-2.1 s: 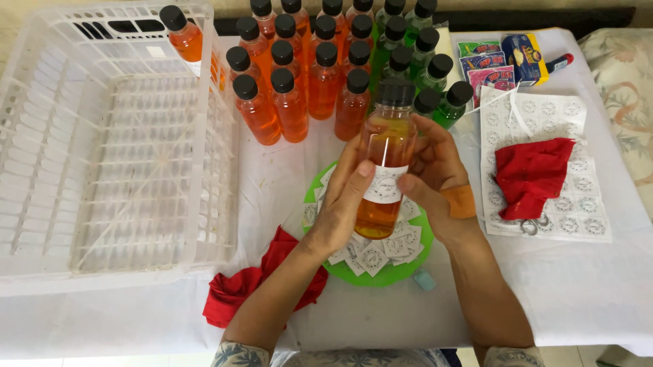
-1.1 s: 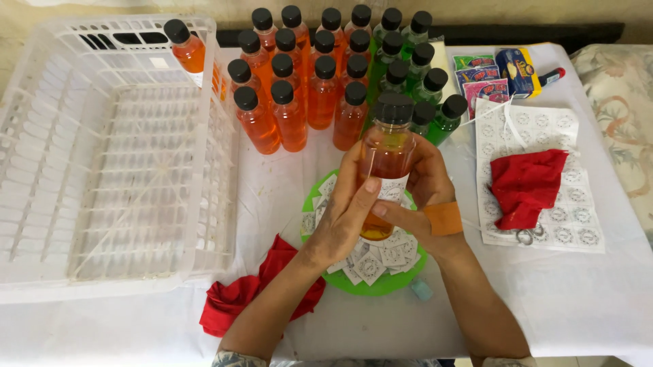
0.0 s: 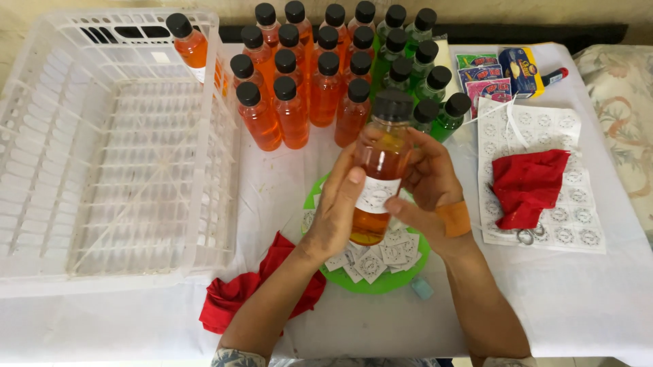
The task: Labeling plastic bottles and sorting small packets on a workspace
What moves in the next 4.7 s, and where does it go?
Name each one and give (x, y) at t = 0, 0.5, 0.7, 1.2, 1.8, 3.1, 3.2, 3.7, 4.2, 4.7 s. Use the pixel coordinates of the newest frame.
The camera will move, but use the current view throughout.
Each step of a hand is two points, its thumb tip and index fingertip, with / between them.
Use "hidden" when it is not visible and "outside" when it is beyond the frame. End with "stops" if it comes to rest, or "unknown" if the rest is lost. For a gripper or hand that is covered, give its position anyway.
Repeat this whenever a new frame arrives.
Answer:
orange bottle with white label: (381, 174) (386, 175) (402, 173) (387, 174) (388, 167) (373, 171) (374, 171) (338, 101) (152, 13) (146, 51)
left hand: (358, 167)/(378, 133) (357, 168)/(385, 136) (375, 184)/(390, 141) (369, 173)/(383, 135) (377, 176)/(377, 126) (345, 163)/(370, 129) (350, 168)/(370, 129) (364, 146)/(342, 75) outside (165, 56)/(130, 36)
right hand: (388, 205)/(415, 132) (397, 193)/(413, 129) (380, 193)/(405, 134) (402, 182)/(407, 126) (369, 211)/(412, 129) (382, 216)/(409, 126) (382, 223)/(411, 123) (427, 185)/(428, 131) (429, 190)/(431, 138) (437, 192)/(440, 143)

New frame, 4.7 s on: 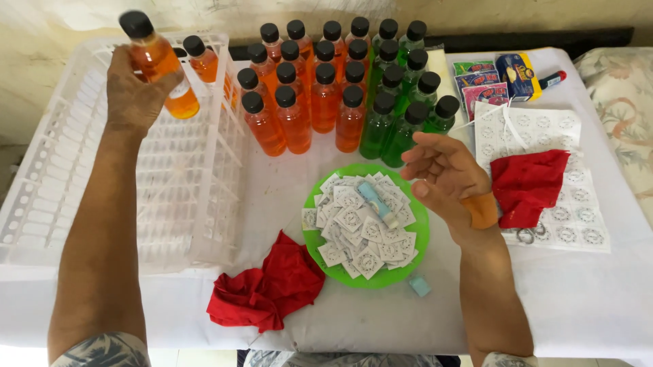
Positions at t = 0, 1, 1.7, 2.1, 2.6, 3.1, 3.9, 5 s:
orange bottle with white label: (163, 69) (189, 86) (187, 73) (190, 74) (191, 74) (187, 79) stops
unlabeled orange bottle: (293, 122) (293, 122) (293, 122) (293, 122) (293, 122) (293, 122) (293, 122) (310, 149)
left hand: (180, 73)/(150, 57) (196, 95)/(175, 67) (195, 82)/(182, 62) (180, 59)/(171, 48) (183, 60)/(170, 44) (164, 22)/outside (302, 122)/(280, 92) (305, 133)/(295, 86)
right hand: (416, 185)/(420, 141) (394, 179)/(397, 141) (374, 178)/(378, 146) (372, 179)/(376, 147) (370, 180)/(373, 148) (383, 180)/(391, 145) (422, 177)/(443, 146) (350, 203)/(377, 137)

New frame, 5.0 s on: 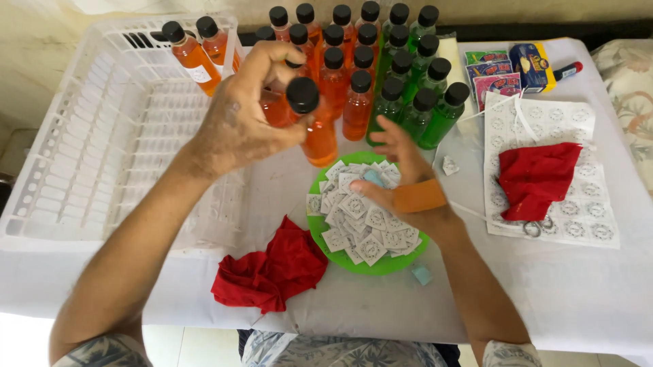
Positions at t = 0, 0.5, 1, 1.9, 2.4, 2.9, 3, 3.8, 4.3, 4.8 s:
unlabeled orange bottle: (313, 127) (393, 126) (323, 103) (317, 115) (342, 105) (338, 108) (346, 139) (337, 119) (328, 119) (345, 118)
red cloth: (537, 178) (537, 178) (537, 178) (550, 123) (349, 94) (362, 108) (368, 60) (360, 119) (343, 152) (346, 165)
left hand: (309, 112)/(300, 62) (387, 148)/(367, 81) (288, 96)/(300, 54) (274, 96)/(323, 76) (315, 101)/(333, 66) (313, 98)/(324, 64) (337, 100)/(357, 70) (339, 115)/(345, 78) (304, 104)/(313, 61) (326, 113)/(322, 67)
right hand: (353, 185)/(382, 120) (376, 179)/(390, 121) (528, 142)/(566, 126) (582, 117)/(599, 94) (340, 149)/(328, 124) (339, 159)/(338, 120) (361, 111)/(359, 70) (350, 162)/(344, 133) (339, 180)/(353, 138) (340, 178)/(377, 129)

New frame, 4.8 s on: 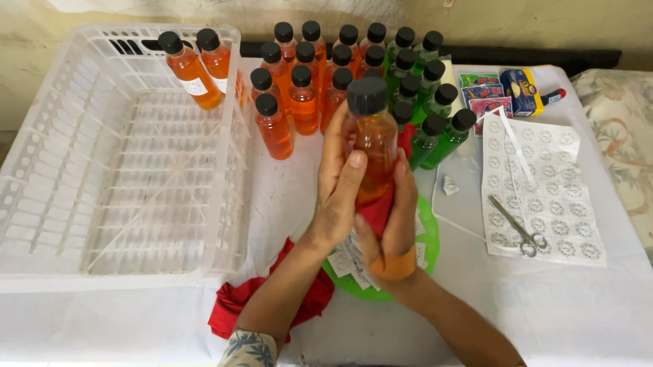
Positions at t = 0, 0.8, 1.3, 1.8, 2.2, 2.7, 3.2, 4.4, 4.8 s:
unlabeled orange bottle: (371, 151) (349, 177) (309, 124) (322, 130) (320, 143) stops
red cloth: (380, 204) (357, 244) (483, 203) (511, 215) stops
light blue glue stick: (387, 213) (387, 213) (387, 213) (387, 213) (382, 209) (408, 194) (495, 155) (526, 163) (466, 183)
left hand: (360, 150)/(349, 98) (393, 200)/(354, 139) (341, 138)/(303, 93) (339, 140)/(322, 107) (335, 151)/(323, 117) (341, 143)/(319, 93) (398, 231)/(405, 207) (408, 204)/(414, 195) (409, 186)/(413, 165)
right hand: (361, 211)/(403, 162) (379, 188)/(353, 192) (522, 178)/(516, 178) (444, 199)/(449, 174) (383, 217)/(382, 195) (404, 201)/(393, 176) (501, 162)/(485, 140) (519, 172)/(512, 140) (425, 203)/(431, 160)

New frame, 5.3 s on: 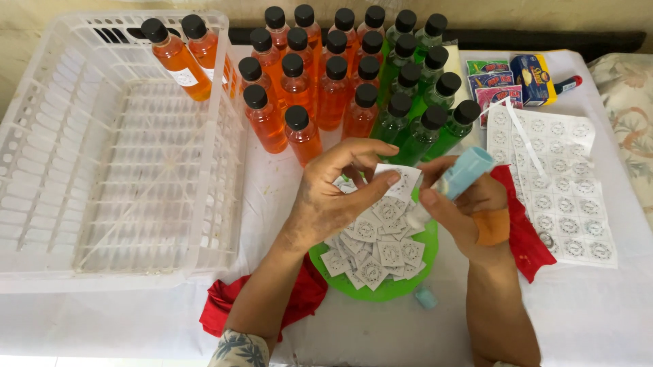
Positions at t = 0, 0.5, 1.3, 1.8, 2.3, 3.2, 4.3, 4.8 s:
light blue glue stick: (451, 186) (431, 196) (412, 201) (488, 206) (461, 210) (477, 196) (507, 205) (451, 198)
small white paper label: (399, 182) (399, 191) (399, 163) (411, 169) (417, 166) (416, 164) (406, 164) (405, 157)
left hand: (396, 177)/(392, 147) (394, 177)/(402, 159) (396, 183)/(402, 174) (401, 178)/(427, 159) (404, 190)/(427, 159) (397, 179)/(420, 163) (399, 172)/(417, 155) (399, 162)/(420, 145)
right hand: (430, 210)/(419, 175) (415, 204)/(404, 183) (400, 191)/(407, 177) (447, 205)/(478, 181) (423, 205)/(453, 191) (431, 188)/(469, 177) (479, 199)/(509, 185) (419, 187)/(443, 178)

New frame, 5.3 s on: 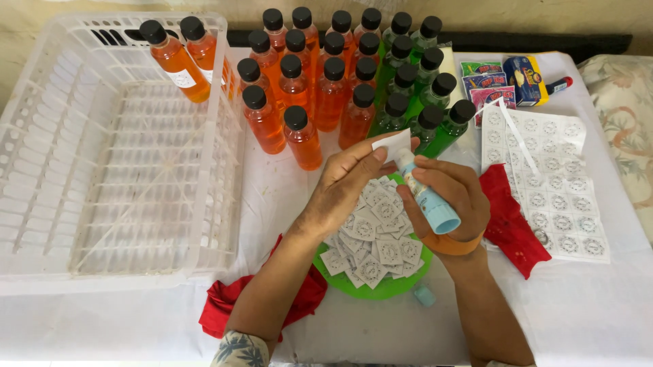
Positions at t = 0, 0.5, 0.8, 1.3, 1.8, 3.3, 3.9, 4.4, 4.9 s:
light blue glue stick: (426, 191) (420, 193) (417, 198) (428, 197) (436, 195) (442, 180) (427, 188) (457, 186) (431, 189)
small white paper label: (392, 145) (394, 145) (400, 144) (408, 151) (411, 153) (399, 147) (392, 145) (410, 153) (395, 144)
left hand: (386, 149)/(407, 132) (377, 145)/(405, 126) (359, 142)/(414, 129) (373, 151)/(428, 141) (381, 156)/(421, 136) (390, 159)/(409, 122) (379, 148)/(400, 113) (397, 167)/(420, 140) (382, 153)/(405, 118)
right hand: (406, 180)/(418, 171) (399, 181)/(411, 173) (397, 188)/(409, 178) (401, 191)/(420, 178) (411, 188)/(433, 175) (416, 172)/(438, 161) (402, 180)/(419, 170) (430, 176)/(452, 166) (406, 180)/(424, 169)

